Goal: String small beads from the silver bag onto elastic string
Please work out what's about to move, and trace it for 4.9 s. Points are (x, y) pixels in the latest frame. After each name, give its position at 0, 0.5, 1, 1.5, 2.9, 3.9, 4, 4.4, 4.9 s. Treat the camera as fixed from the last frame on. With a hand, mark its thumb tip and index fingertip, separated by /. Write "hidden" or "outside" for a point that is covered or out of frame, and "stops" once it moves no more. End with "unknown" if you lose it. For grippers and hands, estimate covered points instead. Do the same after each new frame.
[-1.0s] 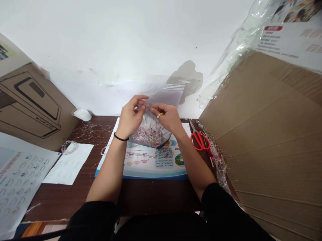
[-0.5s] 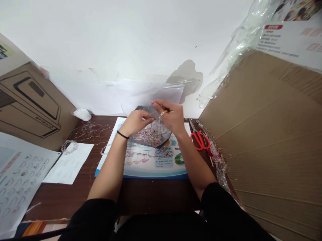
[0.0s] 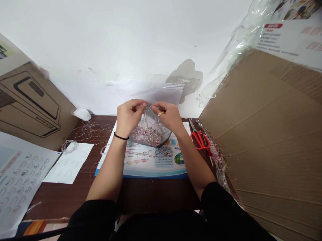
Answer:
beaded elastic string: (158, 116) (154, 119) (158, 116) (164, 115) (163, 116) (163, 117) (163, 117) (171, 114) (163, 115)
right hand: (151, 108)/(150, 109) (147, 114)/(146, 117) (150, 107)/(149, 109) (157, 106)/(156, 108) (156, 107)/(155, 109) (156, 106)/(153, 106) (156, 105)/(153, 105) (166, 96)/(162, 95) (156, 105)/(155, 108)

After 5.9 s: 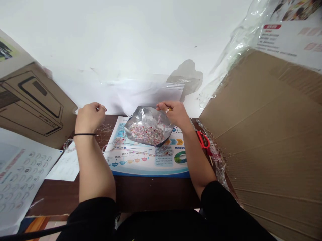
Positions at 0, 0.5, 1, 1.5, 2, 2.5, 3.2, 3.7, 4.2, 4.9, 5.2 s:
beaded elastic string: (164, 114) (160, 115) (161, 115) (166, 114) (159, 117) (158, 118) (160, 119) (147, 116) (141, 119) (134, 115) (140, 117)
left hand: (102, 110)/(106, 112) (71, 125)/(73, 121) unknown
right hand: (160, 104)/(156, 109) (159, 102)/(155, 102) (160, 102)/(157, 99) (164, 99)/(161, 96) (155, 110)/(152, 109) (160, 117)/(159, 119) (162, 118)/(156, 116) (142, 119)/(139, 118) (141, 116)/(143, 124) (135, 112)/(142, 118) (140, 117)/(145, 124)

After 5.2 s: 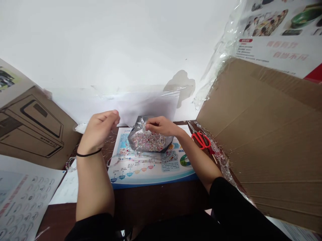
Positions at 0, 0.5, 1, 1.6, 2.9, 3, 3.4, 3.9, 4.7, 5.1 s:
beaded elastic string: (145, 127) (127, 121) (131, 122) (134, 116) (134, 121) (144, 123) (146, 123) (117, 118) (139, 121) (121, 118)
left hand: (119, 111)/(113, 126) (121, 109)/(120, 106) (129, 108)/(125, 113) (131, 106)/(132, 110) (130, 105)/(133, 109) (144, 111)/(145, 116) (148, 118)/(146, 127) (108, 100)/(117, 105) (135, 110)/(136, 118) (115, 104)/(119, 109)
right hand: (145, 126)/(150, 132) (150, 126)/(154, 130) (147, 122)/(152, 126) (147, 120)/(151, 125) (151, 121)/(154, 125) (151, 120)/(151, 123) (151, 121)/(150, 122) (155, 124)/(159, 126) (152, 122)/(155, 126) (158, 124)/(160, 127)

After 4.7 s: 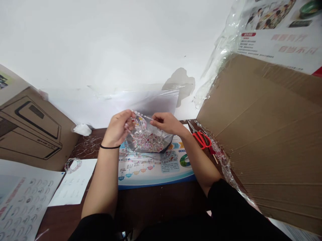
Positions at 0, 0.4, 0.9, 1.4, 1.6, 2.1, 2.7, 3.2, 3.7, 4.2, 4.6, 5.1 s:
beaded elastic string: (136, 121) (118, 119) (144, 124) (119, 119) (115, 118) (108, 118) (130, 123) (125, 123) (143, 124) (143, 123) (112, 118) (116, 119)
left hand: (132, 110)/(134, 118) (111, 105)/(116, 109) (148, 117)/(147, 125) (116, 106)/(114, 113) (108, 106)/(108, 113) (96, 104)/(96, 112) (123, 105)/(126, 112) (118, 105)/(123, 110) (144, 114)/(145, 118) (143, 113)/(140, 122) (98, 101)/(100, 114) (102, 102)/(107, 114)
right hand: (150, 123)/(154, 126) (156, 124)/(158, 127) (148, 119)/(148, 120) (153, 121)/(154, 126) (154, 119)/(155, 124) (159, 122)/(160, 126) (155, 124)/(151, 127) (143, 139)/(145, 143) (151, 123)/(153, 128) (151, 119)/(155, 125) (160, 109)/(161, 116) (151, 122)/(152, 128)

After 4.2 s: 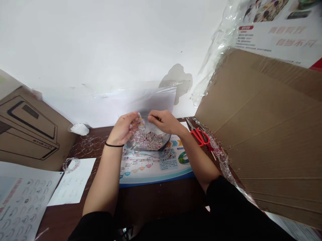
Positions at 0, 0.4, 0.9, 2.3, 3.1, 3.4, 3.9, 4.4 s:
beaded elastic string: (139, 122) (107, 117) (112, 118) (104, 116) (126, 124) (133, 122) stops
left hand: (139, 111)/(136, 121) (92, 100)/(95, 113) (97, 100)/(102, 112) (79, 100)/(92, 110) (128, 111)/(131, 120) (134, 117)/(138, 121) (130, 115)/(135, 123) (126, 109)/(131, 120)
right hand: (148, 117)/(152, 123) (156, 106)/(158, 114) (148, 120)/(149, 126) (156, 133)/(157, 138) (186, 92)/(181, 102) (189, 92)/(177, 101) (148, 118)/(149, 123) (140, 130)/(141, 136)

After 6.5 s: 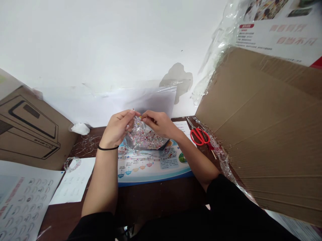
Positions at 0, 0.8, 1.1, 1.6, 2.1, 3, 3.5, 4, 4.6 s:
beaded elastic string: (136, 120) (139, 123) (131, 121) (127, 119) (144, 124) (144, 124) (89, 119) (134, 121) (145, 124)
left hand: (136, 111)/(139, 117) (137, 113)/(140, 121) (123, 107)/(131, 114) (128, 108)/(131, 110) (146, 115)/(142, 126) (145, 115)/(142, 126) (55, 106)/(73, 112) (128, 106)/(131, 112) (148, 113)/(145, 123)
right hand: (143, 120)/(143, 123) (145, 133)/(139, 125) (140, 135)/(142, 139) (146, 119)/(144, 123) (145, 118)/(147, 121) (145, 118)/(146, 120) (149, 117)/(153, 121) (148, 117)/(149, 121) (149, 118)/(149, 120)

